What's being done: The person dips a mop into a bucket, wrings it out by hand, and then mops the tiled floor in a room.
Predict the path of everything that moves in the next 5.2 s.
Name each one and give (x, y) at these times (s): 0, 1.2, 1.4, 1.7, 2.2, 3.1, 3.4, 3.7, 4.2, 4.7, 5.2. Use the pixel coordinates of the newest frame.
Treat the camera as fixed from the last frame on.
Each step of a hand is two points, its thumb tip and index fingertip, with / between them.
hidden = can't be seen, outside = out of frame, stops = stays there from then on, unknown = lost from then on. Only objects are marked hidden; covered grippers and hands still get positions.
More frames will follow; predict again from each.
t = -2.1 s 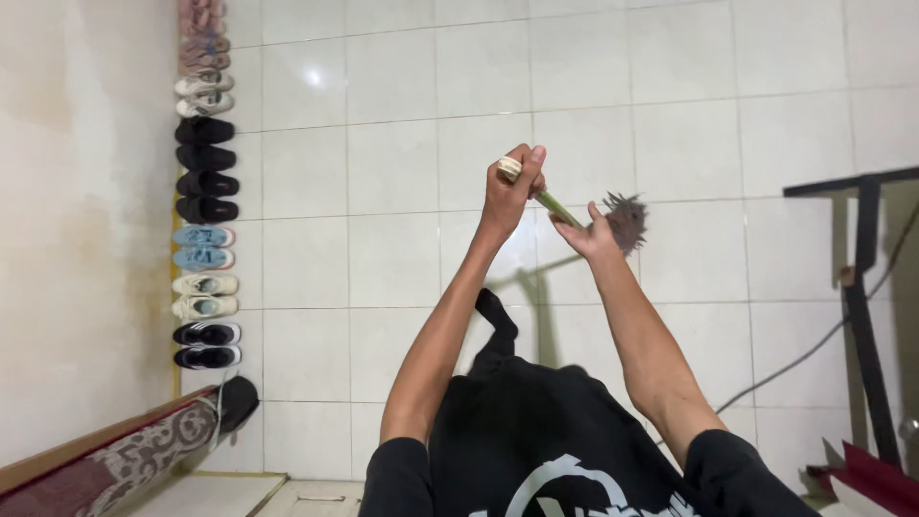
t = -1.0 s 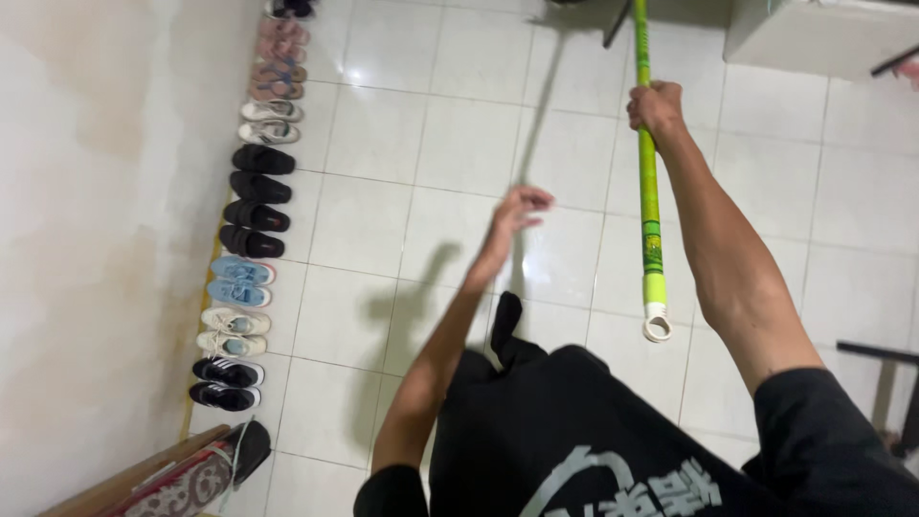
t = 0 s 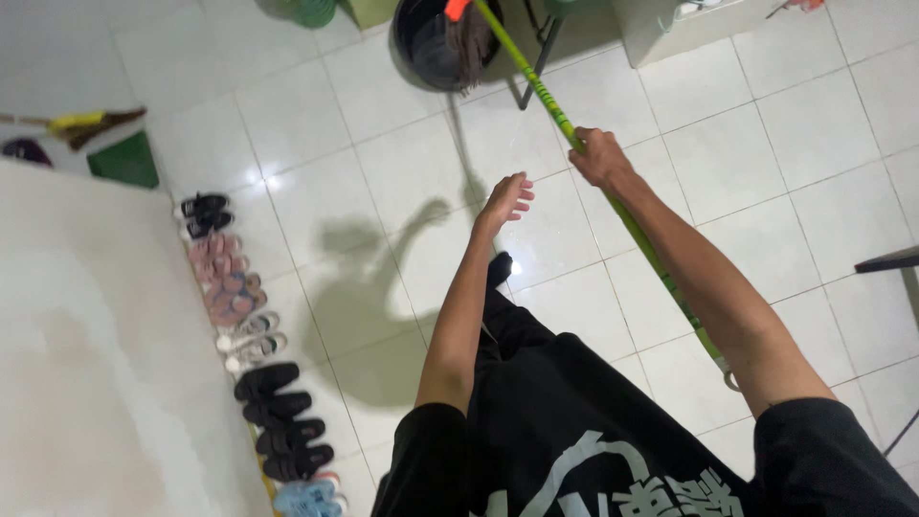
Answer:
string mop with green handle and orange head: (560, 118) (481, 136) (468, 136) (459, 115) (457, 103) (451, 82) (451, 87) (454, 87) (452, 93) (448, 97) (443, 100)
left hand: (520, 174)/(527, 186) (466, 154)/(474, 158) (457, 158)/(466, 166) (459, 138)/(469, 155) (463, 119)/(472, 126) (466, 111)/(469, 110) (468, 112)/(468, 112) (473, 114)/(474, 109) (468, 126)/(467, 122) stops
right hand: (574, 154)/(578, 141) (493, 162)/(502, 179) (481, 171)/(488, 190) (478, 172)/(483, 192) (470, 178)/(477, 197) (472, 172)/(483, 195) (473, 175)/(480, 195) (478, 179)/(496, 186) (476, 180)/(483, 201) (471, 189)/(484, 208) (470, 184)/(478, 209)

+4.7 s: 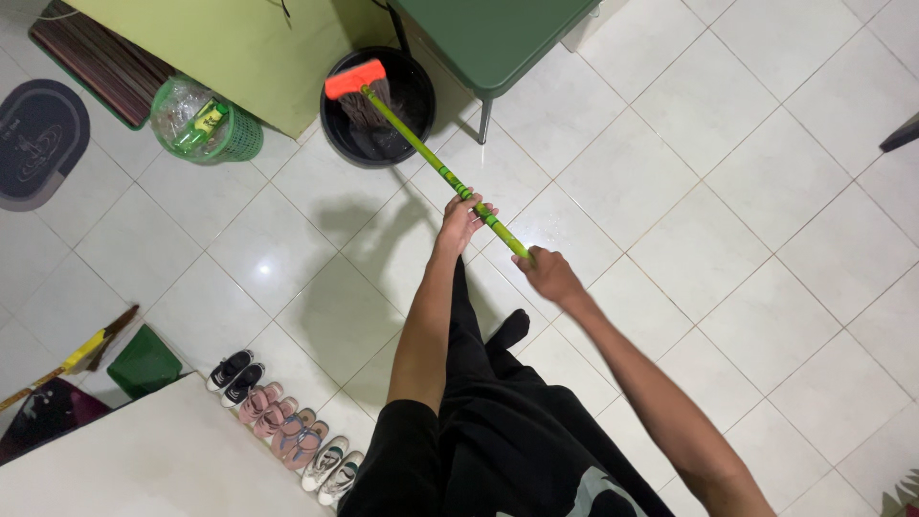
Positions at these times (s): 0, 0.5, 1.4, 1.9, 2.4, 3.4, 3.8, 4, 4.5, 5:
string mop with green handle and orange head: (449, 177) (446, 182) (450, 170) (455, 188) (474, 187) (472, 201) (480, 198) (473, 201) (485, 194) (477, 188)
left hand: (477, 195)/(474, 190) (474, 198)/(471, 192) (480, 193)/(479, 197) (484, 202)/(479, 196) (500, 213)/(493, 208) (510, 215)/(500, 213) (511, 218)/(503, 218) (509, 219)/(502, 214) (511, 213)/(505, 212) (509, 208)/(502, 207)
right hand: (513, 257)/(532, 268) (511, 255)/(527, 272) (509, 252)/(529, 260) (512, 264)/(530, 274) (537, 274)/(555, 286) (547, 285)/(566, 295) (548, 275)/(563, 290) (545, 284)/(566, 295) (548, 275)/(562, 290) (543, 276)/(556, 291)

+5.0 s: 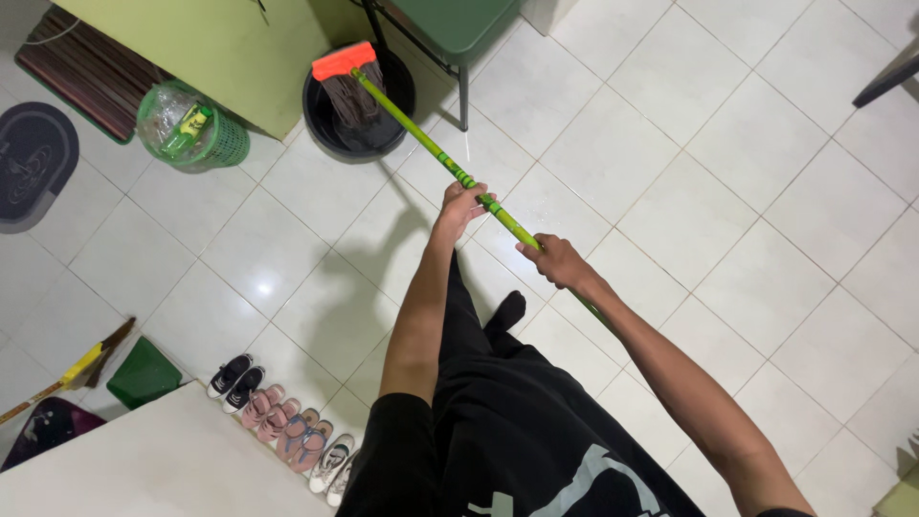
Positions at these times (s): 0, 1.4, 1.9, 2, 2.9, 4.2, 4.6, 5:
string mop with green handle and orange head: (451, 165) (471, 206) (550, 217) (570, 231) (708, 259) (703, 304) (671, 284) (650, 270)
left hand: (485, 186)/(478, 186) (499, 227)/(493, 226) (567, 250)/(558, 246) (593, 251)/(585, 249) (728, 287)/(706, 274) (725, 330)/(696, 314) (714, 328)/(686, 315) (686, 303)/(662, 291)
right hand: (517, 244)/(532, 260) (527, 299)/(541, 316) (606, 320)/(610, 331) (632, 333)/(638, 346) (796, 363)/(803, 377) (767, 372)/(763, 369) (738, 358)/(731, 356) (710, 327)/(705, 324)

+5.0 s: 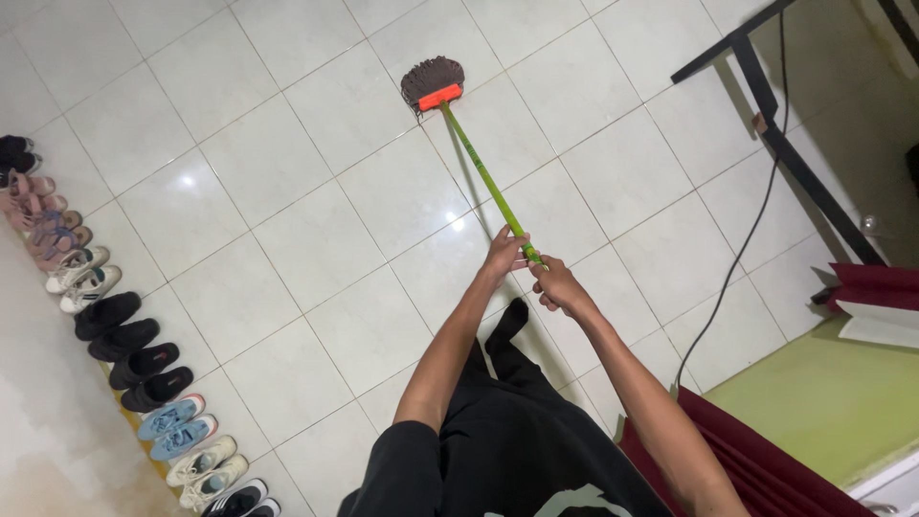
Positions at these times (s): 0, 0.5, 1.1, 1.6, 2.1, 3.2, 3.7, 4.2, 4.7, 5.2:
string mop with green handle and orange head: (497, 197) (486, 160) (498, 164) (526, 200) (554, 236) (481, 171) (484, 136) (498, 144) (542, 178) (577, 213)
left hand: (525, 237)/(511, 223) (488, 209)/(507, 173) (546, 172)/(532, 195) (585, 186)/(570, 206) (612, 243)/(593, 263) (528, 204)/(519, 220) (533, 166)/(519, 184) (548, 167)/(530, 183) (594, 179)/(584, 193) (637, 228)/(616, 240)
right hand: (531, 261)/(531, 259) (527, 221)/(536, 212) (560, 197)/(564, 223) (599, 183)/(604, 213) (649, 285)/(644, 304) (529, 253)/(535, 265) (531, 204)/(537, 223) (544, 190)/(532, 184) (594, 173)/(606, 196) (663, 250)/(661, 269)

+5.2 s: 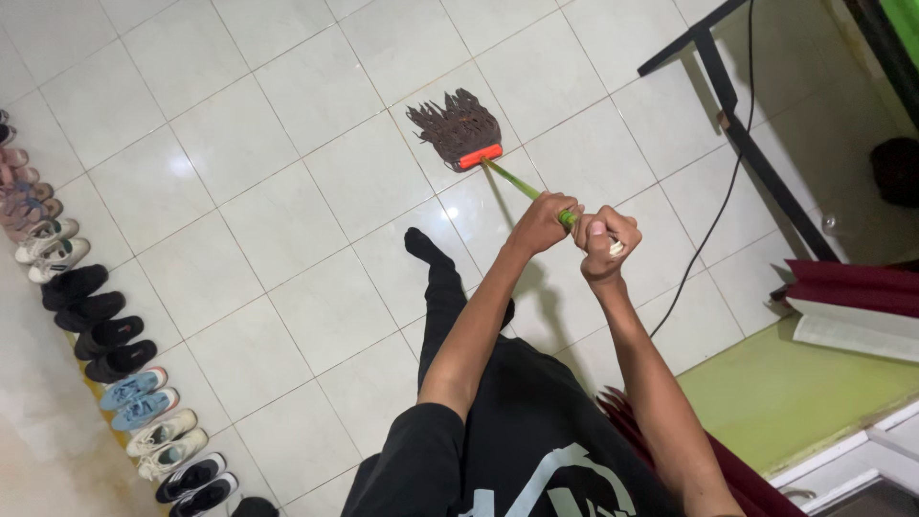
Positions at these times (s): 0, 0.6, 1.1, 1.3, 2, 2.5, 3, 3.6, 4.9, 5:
string mop with green handle and orange head: (523, 187) (522, 173) (512, 143) (498, 128) (457, 68) (478, 79) (520, 106) (601, 164) (590, 191) (586, 189)
left hand: (584, 207)/(564, 219) (575, 215)/(559, 225) (570, 187)/(555, 196) (552, 177)/(540, 185) (515, 113)/(496, 127) (548, 118)/(523, 134) (589, 131)/(559, 148) (672, 180)/(657, 188) (675, 217)/(644, 233) (669, 219)/(640, 235)
right hand: (596, 220)/(597, 242) (583, 239)/(582, 256) (580, 204)/(579, 225) (558, 198)/(556, 218) (507, 129)/(512, 154) (545, 126)/(546, 155) (595, 136)/(591, 164) (740, 164)/(721, 196) (732, 249)/(722, 274) (723, 253)/(715, 279)

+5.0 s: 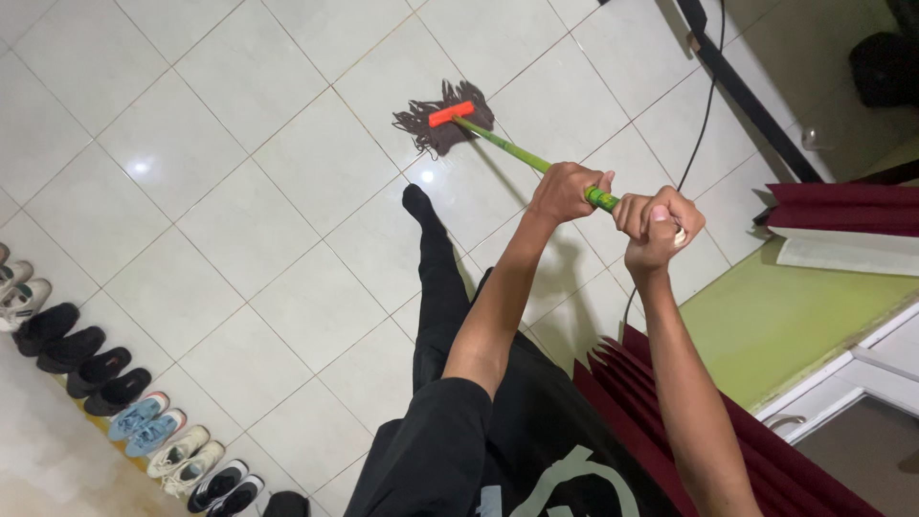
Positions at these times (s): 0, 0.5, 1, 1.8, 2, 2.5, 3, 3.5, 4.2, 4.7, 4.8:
string mop with green handle and orange head: (523, 155) (451, 113) (356, 24) (370, 46) (388, 60) (444, 99) (426, 152) (416, 141) (408, 97) (379, 43) (369, 30)
left hand: (613, 174)/(588, 194) (525, 140)/(510, 167) (436, 63)/(429, 76) (445, 73)/(430, 80) (457, 79)/(441, 91) (470, 100)/(454, 106) (470, 141)/(467, 133) (480, 143)/(468, 140) (486, 126)/(474, 140) (464, 70)/(452, 84) (454, 66)/(444, 79)
right hand: (657, 203)/(654, 230) (546, 177)/(549, 204) (421, 81)/(434, 110) (413, 44)/(429, 78) (435, 55)/(448, 87) (450, 47)/(472, 82) (440, 138)/(464, 154) (446, 145)/(464, 160) (469, 151)/(487, 166) (448, 81)/(460, 104) (438, 80)/(449, 103)

